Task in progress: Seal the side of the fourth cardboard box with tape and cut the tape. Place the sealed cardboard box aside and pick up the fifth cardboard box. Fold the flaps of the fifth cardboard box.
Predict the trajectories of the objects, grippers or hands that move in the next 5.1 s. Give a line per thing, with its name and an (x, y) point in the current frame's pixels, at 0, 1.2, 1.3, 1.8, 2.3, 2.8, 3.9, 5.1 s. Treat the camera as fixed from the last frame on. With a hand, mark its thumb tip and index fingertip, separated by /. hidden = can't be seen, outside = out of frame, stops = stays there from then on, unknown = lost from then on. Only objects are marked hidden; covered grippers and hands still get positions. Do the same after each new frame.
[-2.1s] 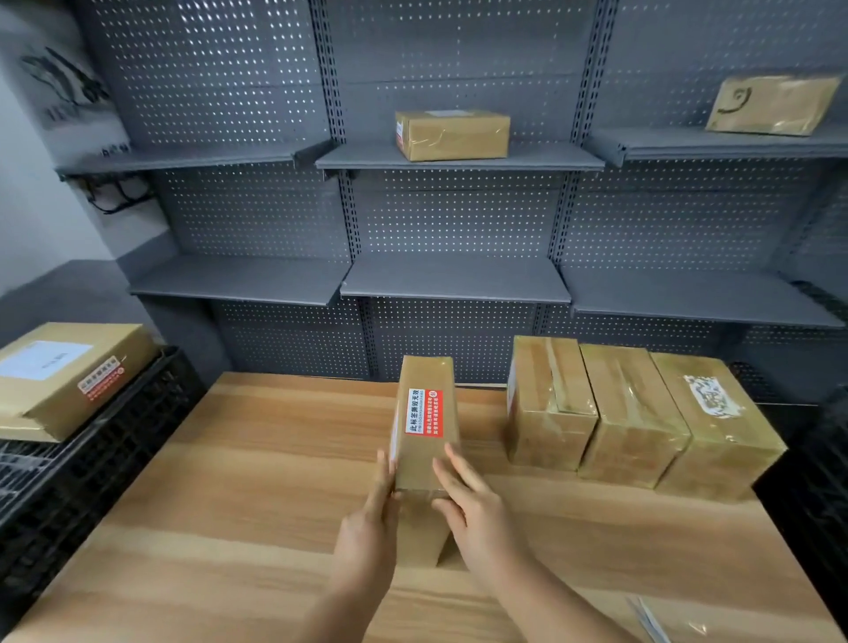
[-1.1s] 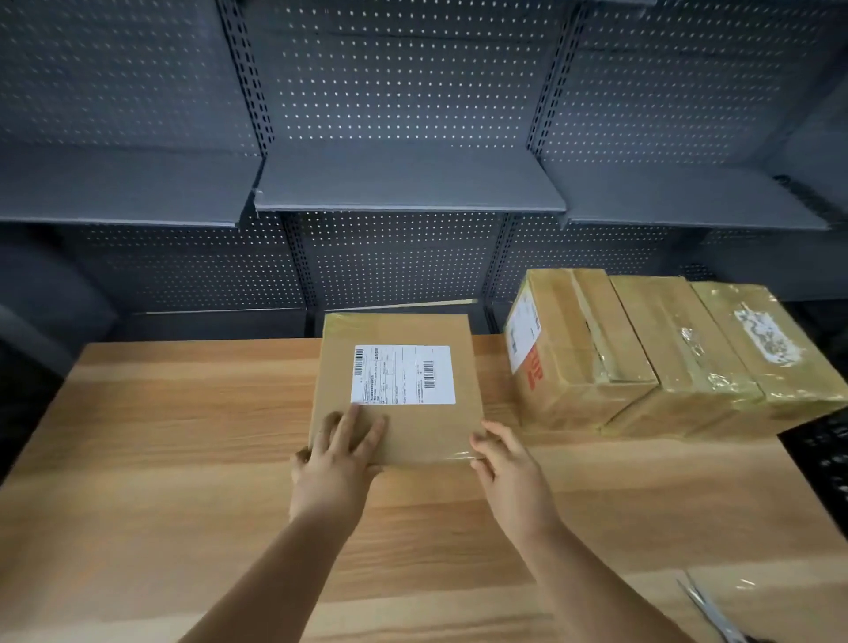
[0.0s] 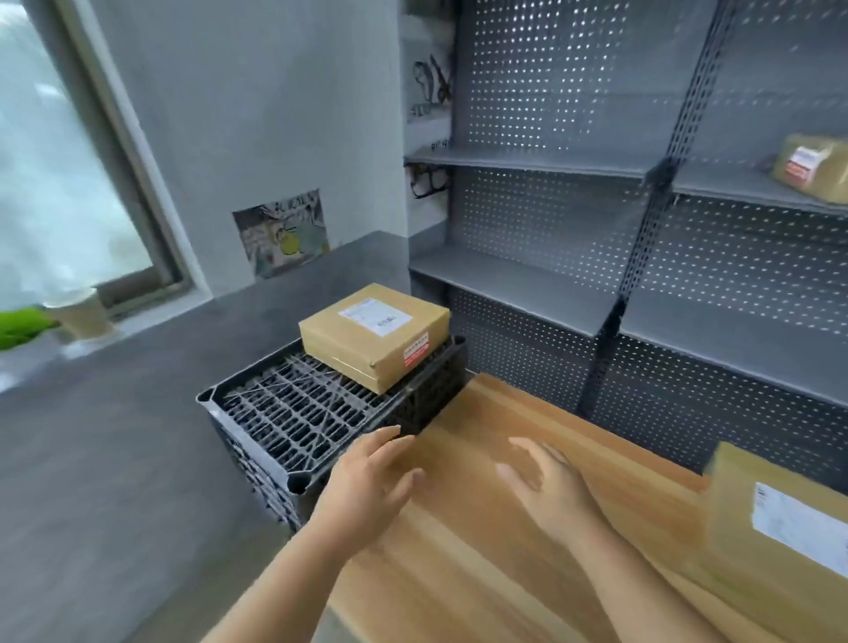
cardboard box with white shipping label: (375, 335) (438, 352) (473, 369) (588, 565) (598, 598) (584, 591) (587, 582) (585, 583)
left hand: (420, 467)/(411, 430) (354, 347)/(349, 323) (393, 374)/(386, 346) outside/(563, 626) outside outside outside outside
right hand: (501, 461)/(505, 437) (410, 381)/(424, 343) (455, 419)/(471, 379) outside outside outside outside outside

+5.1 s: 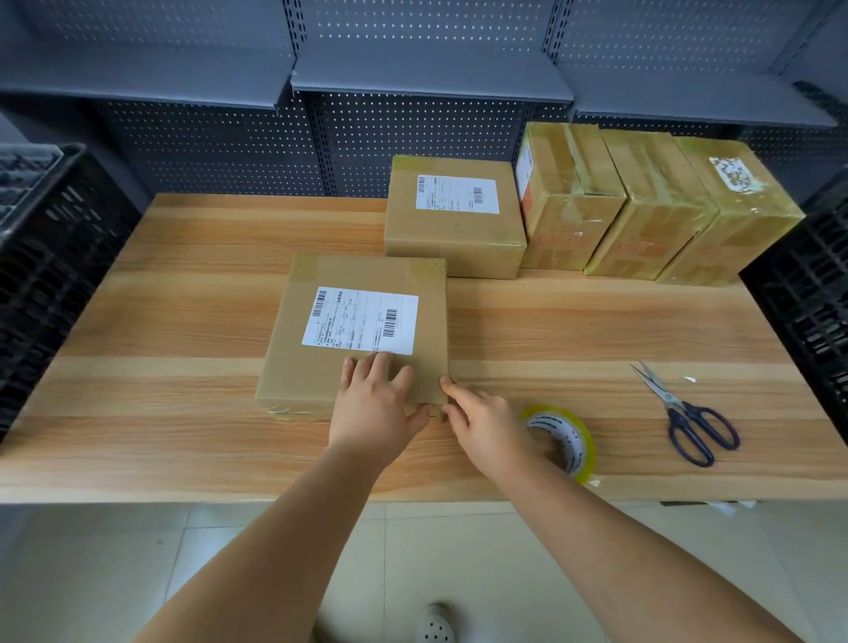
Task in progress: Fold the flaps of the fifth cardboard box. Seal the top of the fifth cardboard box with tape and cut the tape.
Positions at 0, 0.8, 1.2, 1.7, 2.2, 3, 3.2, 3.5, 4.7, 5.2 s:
left hand: (420, 418)/(395, 395) (424, 415)/(398, 395) (420, 416)/(397, 394) (424, 415)/(400, 392) (423, 414)/(400, 395) (422, 416)/(402, 391) (420, 419)/(402, 389) (409, 431)/(401, 387) (578, 495)/(578, 446) (581, 485)/(574, 487)
right hand: (447, 404)/(441, 372) (446, 411)/(437, 383) (448, 407)/(438, 379) (444, 409)/(438, 378) (448, 404)/(439, 376) (448, 401)/(441, 375) (446, 400)/(438, 376) (448, 410)/(441, 369) (643, 495)/(642, 455) (604, 451)/(602, 449)

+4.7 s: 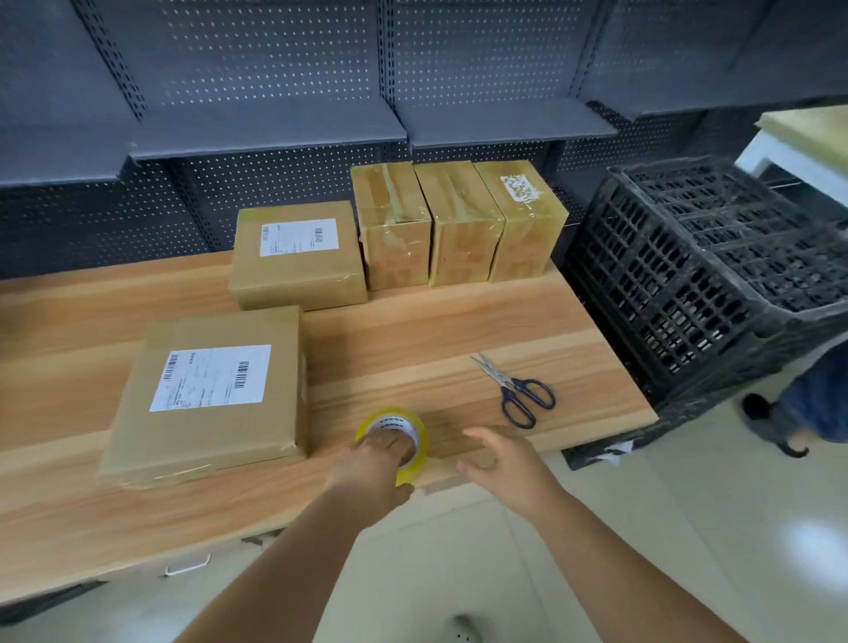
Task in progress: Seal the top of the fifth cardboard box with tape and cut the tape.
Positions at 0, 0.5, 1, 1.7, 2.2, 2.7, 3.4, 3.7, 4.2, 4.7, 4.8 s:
yellowish roll of packing tape: (392, 444) (396, 446) (341, 482) (321, 440) (247, 443) (225, 471) (218, 476) (166, 481) (196, 464) (205, 459) (207, 460)
left hand: (410, 479)/(412, 437) (405, 470)/(392, 473) (350, 503)/(320, 518) (327, 460)/(316, 457) (242, 434)/(233, 388) (221, 470)/(212, 424) (208, 493)/(198, 448) (160, 452)/(153, 410) (189, 475)/(174, 419) (206, 472)/(175, 400) (211, 467)/(176, 399)
right hand: (458, 464)/(461, 432) (425, 436)/(424, 435) (357, 458)/(350, 448) (328, 404)/(318, 390) (264, 390)/(257, 380) (272, 425)/(265, 376) (257, 419)/(255, 432) (213, 393)/(203, 416) (193, 437)/(198, 401) (206, 401)/(212, 394) (215, 404)/(220, 399)

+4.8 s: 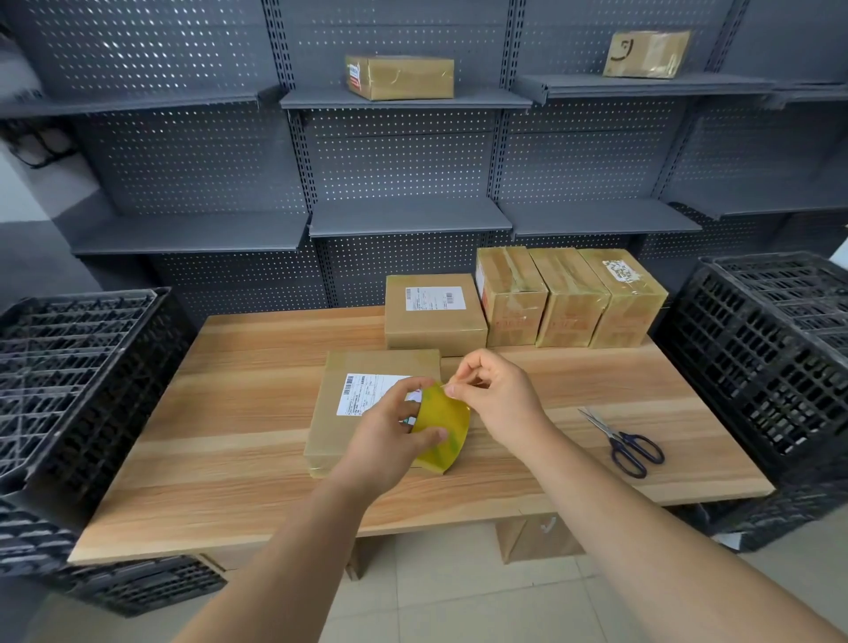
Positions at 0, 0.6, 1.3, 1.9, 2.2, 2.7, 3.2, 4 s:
yellowish roll of packing tape: (437, 428) (434, 423) (434, 432) (427, 425) (415, 409) (419, 400) (410, 389) (410, 390)
left hand: (449, 429)/(437, 379) (438, 426)/(432, 385) (432, 452)/(431, 388) (429, 428)/(420, 399) (414, 419)/(410, 402) (418, 418)/(415, 399) (415, 416)/(416, 398) (414, 420)/(420, 408)
right hand: (447, 390)/(458, 384) (457, 366)/(469, 361) (439, 389)/(455, 372) (457, 351)/(446, 377) (449, 395)/(454, 400) (446, 372)/(438, 356) (440, 374)/(434, 374) (454, 381)/(455, 391)

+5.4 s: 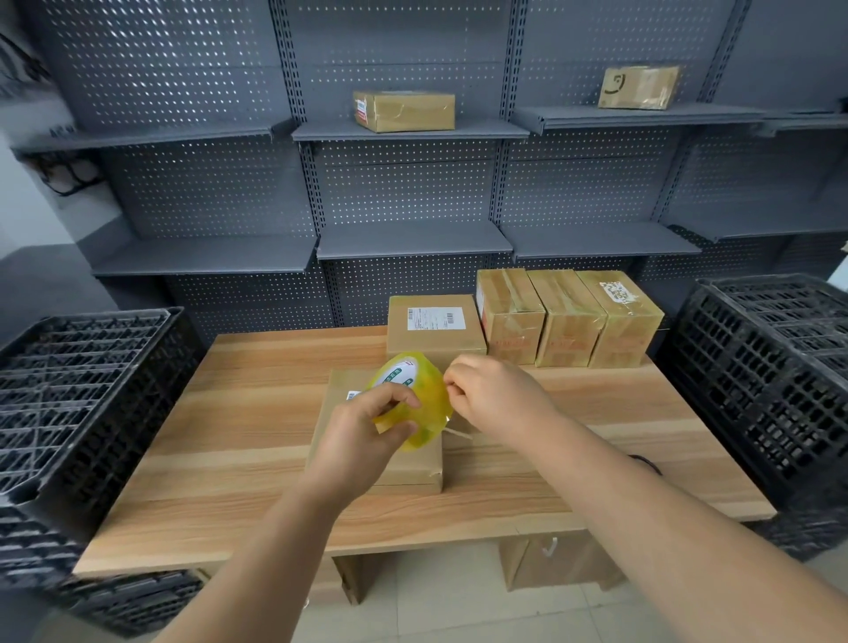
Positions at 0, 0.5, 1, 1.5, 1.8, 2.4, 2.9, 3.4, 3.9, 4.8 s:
yellowish roll of packing tape: (411, 399) (409, 398) (403, 386) (406, 393) (407, 391) (413, 382) (415, 382) (404, 377) (396, 376) (405, 370)
left hand: (414, 426)/(420, 412) (415, 428)/(425, 414) (403, 413)/(406, 396) (411, 424)/(421, 407) (412, 423)/(423, 406) (416, 412)/(420, 395) (417, 412)/(422, 395) (407, 406)/(419, 392) (401, 404)/(414, 390) (400, 398)/(403, 378)
right hand: (454, 385)/(455, 392) (464, 404)/(467, 400) (445, 377)/(436, 360) (450, 374)/(447, 378) (455, 381)/(458, 388) (443, 381)/(442, 362) (452, 374)/(446, 368) (447, 363)/(446, 375) (448, 365)/(452, 375) (462, 362)/(451, 352)

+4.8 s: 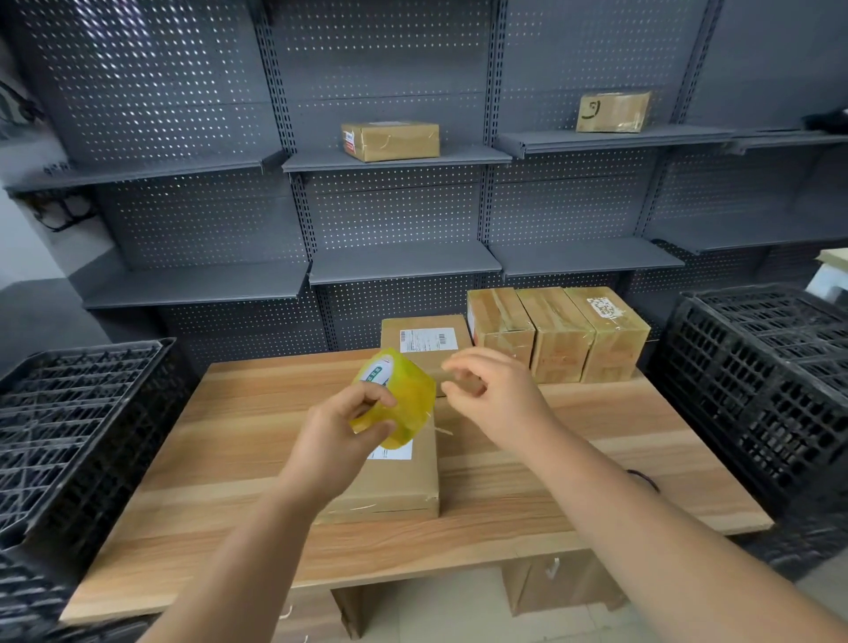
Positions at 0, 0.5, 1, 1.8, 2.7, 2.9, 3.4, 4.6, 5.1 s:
yellowish roll of packing tape: (395, 398) (396, 401) (390, 402) (382, 413) (404, 460) (407, 473) (431, 479) (418, 458) (435, 471)
left hand: (392, 426)/(394, 406) (401, 428)/(405, 415) (400, 423)/(401, 402) (387, 418)/(384, 395) (410, 453)/(399, 408) (413, 449)/(410, 422) (435, 492)/(435, 437) (426, 451)/(422, 413) (441, 476)/(431, 424)
right hand: (451, 387)/(441, 378) (440, 384)/(438, 390) (438, 405)/(444, 411) (417, 408)/(414, 414) (422, 430)/(411, 433) (427, 431)/(420, 431) (441, 447)/(432, 423) (442, 430)/(436, 425) (441, 422)/(441, 421)

